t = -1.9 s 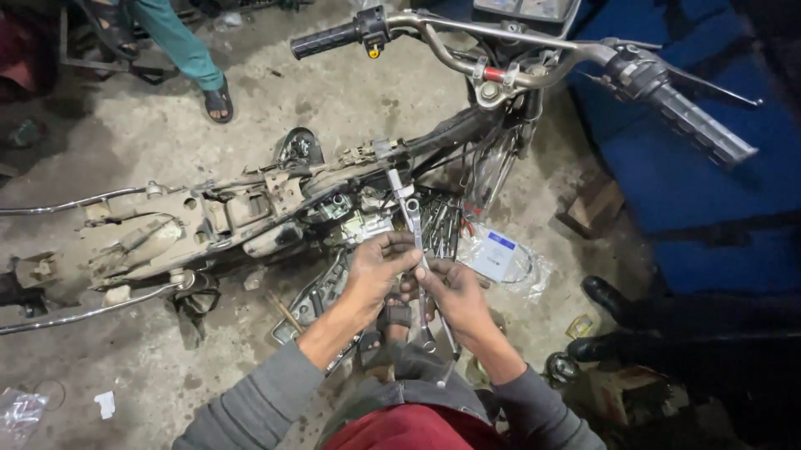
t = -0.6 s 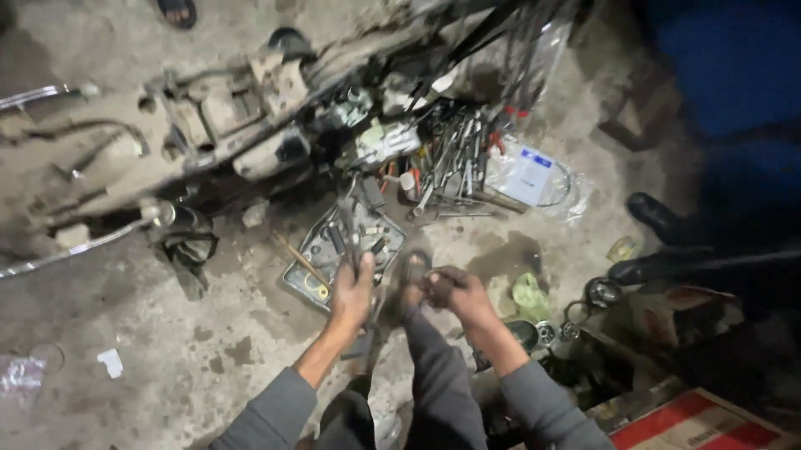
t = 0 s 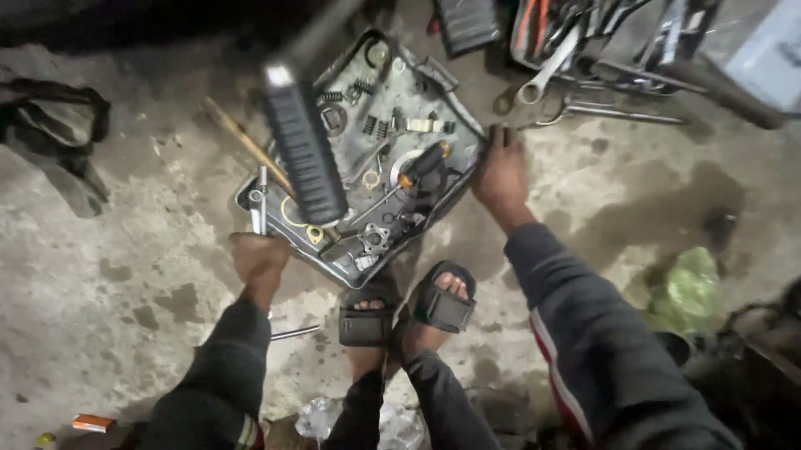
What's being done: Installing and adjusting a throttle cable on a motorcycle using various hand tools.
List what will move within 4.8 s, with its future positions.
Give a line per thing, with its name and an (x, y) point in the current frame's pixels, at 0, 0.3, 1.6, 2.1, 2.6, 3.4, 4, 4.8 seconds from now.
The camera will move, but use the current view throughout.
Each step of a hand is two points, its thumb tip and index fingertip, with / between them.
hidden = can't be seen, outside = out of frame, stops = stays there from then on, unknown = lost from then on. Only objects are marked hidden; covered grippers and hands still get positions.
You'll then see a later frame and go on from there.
T-handle socket wrench: (264, 247) (249, 237) (426, 194) (405, 173) (410, 166) (420, 161) outside hidden
double-ended ring spanner: (257, 231) (242, 220) (439, 181) (413, 165) (415, 160) (419, 149) outside hidden
grey tray of small parts: (365, 156) (360, 164) (607, 203) (624, 184) (622, 188) (612, 186) (588, 199) (588, 199)
left hand: (279, 233)/(253, 242) (270, 216)/(265, 219) (447, 186)/(434, 170) (421, 174)/(419, 151) (428, 165)/(415, 150) (445, 157)/(438, 162) outside unknown
right hand: (479, 159)/(498, 128) (480, 157)/(482, 150) (509, 228)/(501, 214) (507, 127)/(513, 121) (499, 137)/(504, 128) (499, 156)/(502, 143) outside unknown

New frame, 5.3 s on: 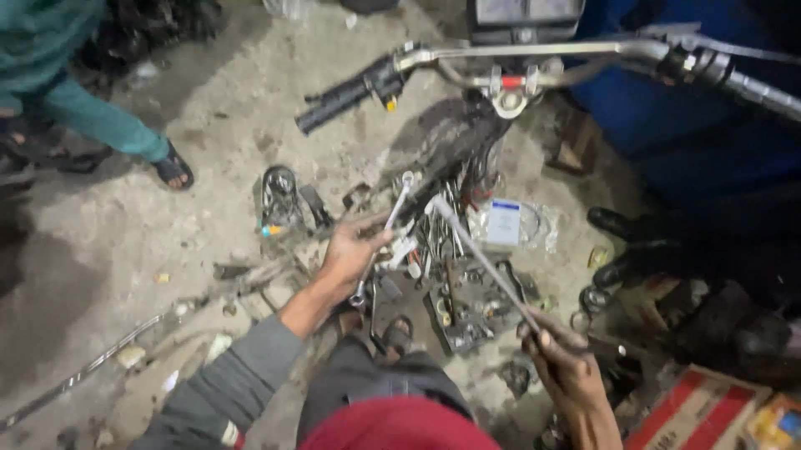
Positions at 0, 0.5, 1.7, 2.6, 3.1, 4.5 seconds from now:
T-handle socket wrench: (493, 273) (514, 290) (490, 271) (457, 242) (460, 248) (461, 248)
double-ended ring spanner: (383, 238) (406, 267) (392, 163) (396, 186) (398, 178) (401, 175)
left hand: (393, 233)/(391, 209) (420, 266)/(416, 242) (382, 165)/(390, 158) (386, 179)/(390, 175) (398, 176)/(396, 172) (411, 184)/(413, 180)
right hand: (541, 337)/(526, 310) (560, 354)/(545, 321) (531, 334)/(526, 314) (485, 278)/(482, 266) (494, 283)/(500, 275) (503, 279)/(493, 302)

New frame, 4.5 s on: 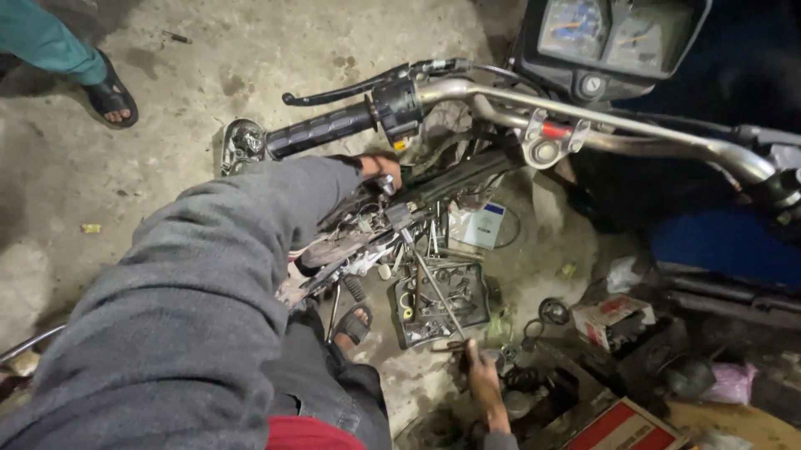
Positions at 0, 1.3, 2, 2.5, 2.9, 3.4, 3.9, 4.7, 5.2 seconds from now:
T-handle socket wrench: (437, 292) (446, 278) (441, 278) (443, 272) (443, 276) (439, 275) (441, 273) (468, 281) (452, 292)
double-ended ring spanner: (386, 184) (346, 167) (358, 163) (359, 157) (365, 160) (361, 167) (365, 156) (319, 181) (347, 178)
left hand: (395, 197)/(398, 192) (391, 166)/(387, 167) (397, 163)/(393, 166) (380, 164)/(385, 161) (391, 168)/(392, 166) (396, 166)/(397, 165) (400, 155)/(388, 157) (371, 183)/(371, 187) (375, 189)/(376, 190)
right hand: (474, 339)/(459, 360) (468, 337)/(485, 317) (479, 332)/(484, 324) (482, 325)/(471, 339) (475, 324)/(463, 337) (476, 310)/(470, 314) (469, 309)/(463, 321) (501, 332)/(496, 333) (481, 352)/(493, 348)

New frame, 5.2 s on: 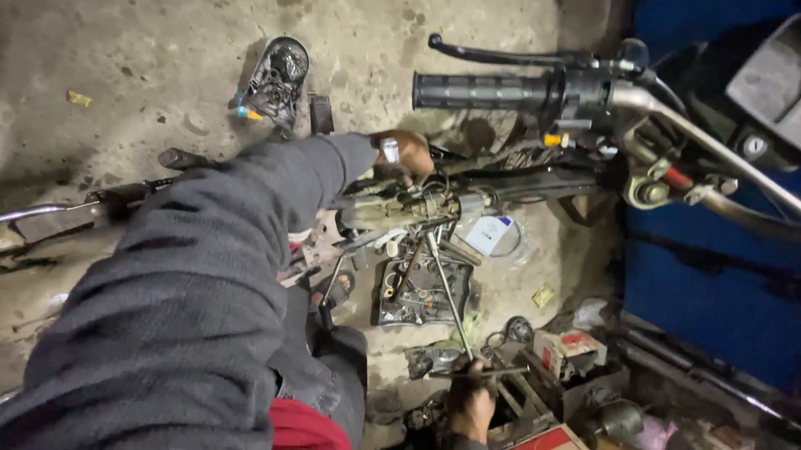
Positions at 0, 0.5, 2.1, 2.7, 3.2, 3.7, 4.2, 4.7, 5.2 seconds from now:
T-handle socket wrench: (451, 300) (434, 298) (420, 287) (423, 282) (418, 275) (425, 277) (431, 278) (419, 274) (413, 265)
double-ended ring spanner: (396, 160) (392, 146) (398, 148) (408, 159) (386, 148) (383, 151) (377, 146) (391, 160) (410, 175)
left hand: (420, 181)/(420, 182) (419, 181)/(415, 179) (417, 167)/(413, 169) (425, 161)/(421, 163) (424, 154)/(416, 153) (408, 146)/(410, 159) (410, 170)/(402, 175) (372, 160)/(374, 157) (395, 177)/(387, 167)
right hand: (463, 365)/(475, 364) (453, 357)/(454, 354) (439, 348)/(438, 343) (438, 339)/(439, 333) (433, 338)/(432, 332) (448, 321)/(442, 325) (453, 350)/(464, 319) (442, 327)/(423, 335) (431, 328)/(423, 334)

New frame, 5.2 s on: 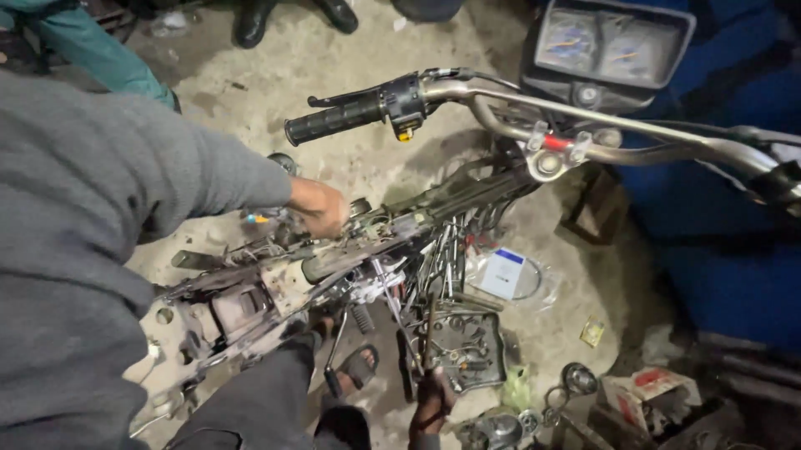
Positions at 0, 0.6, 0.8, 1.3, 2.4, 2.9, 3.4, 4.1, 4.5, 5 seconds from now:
T-handle socket wrench: (400, 320) (406, 352) (408, 354) (400, 323) (398, 322) (402, 334) (404, 330) (399, 317) stops
double-ended ring spanner: (338, 224) (308, 248) (307, 254) (326, 235) (312, 237) (313, 235) (311, 241) (340, 217) (338, 222) (335, 228)
left hand: (323, 228)/(316, 222) (304, 258)/(279, 266) (302, 256)/(290, 266) (326, 242)/(354, 225) (312, 250)/(304, 245) (301, 239)/(285, 256) (313, 238)/(310, 240) (346, 220)/(355, 221) (358, 213)/(353, 210) (346, 222)/(353, 226)
right hand: (432, 383)/(426, 391) (449, 394)/(436, 399) (449, 396)/(439, 405) (430, 374)/(424, 396) (427, 370)/(415, 385) (438, 380)/(421, 387) (436, 374)/(424, 388) (433, 366)/(413, 377) (429, 364)/(415, 371) (424, 367)/(421, 370)

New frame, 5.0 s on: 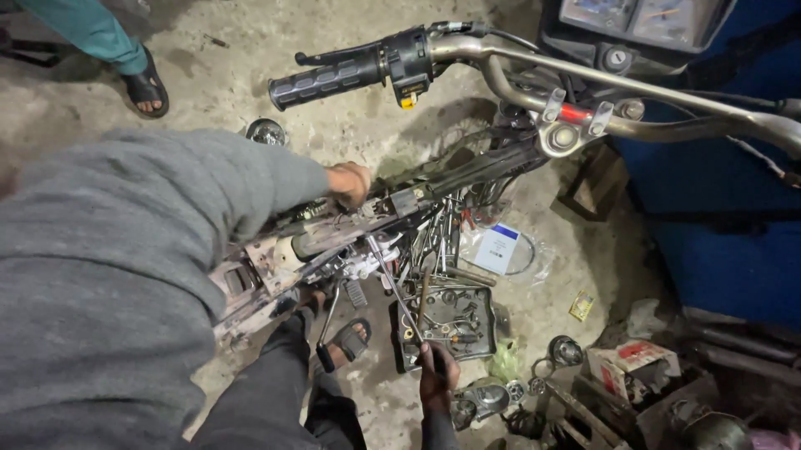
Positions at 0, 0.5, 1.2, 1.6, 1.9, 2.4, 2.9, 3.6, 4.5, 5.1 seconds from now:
T-handle socket wrench: (398, 296) (397, 295) (397, 299) (397, 305) (397, 307) (398, 292) (394, 297) (396, 315) (401, 313) (424, 331)
double-ended ring spanner: (333, 204) (330, 211) (321, 209) (321, 205) (323, 203) (309, 204) (314, 205) (299, 216) (298, 223) (336, 190)
left hand: (343, 197)/(350, 201) (314, 214)/(307, 223) (315, 217)/(300, 225) (302, 228)/(297, 227) (283, 218)/(294, 226) (306, 222)/(298, 214) (316, 218)/(288, 225) (274, 235)/(264, 241) (283, 229)/(269, 241) (331, 189)/(352, 180)
right hand: (425, 344)/(421, 347) (426, 343)/(419, 349) (436, 344)/(427, 359) (439, 350)/(428, 369) (440, 350)/(429, 367) (427, 342)/(421, 341) (427, 341)/(419, 351) (438, 356)/(417, 363) (441, 355)/(424, 361) (449, 381)/(450, 368)

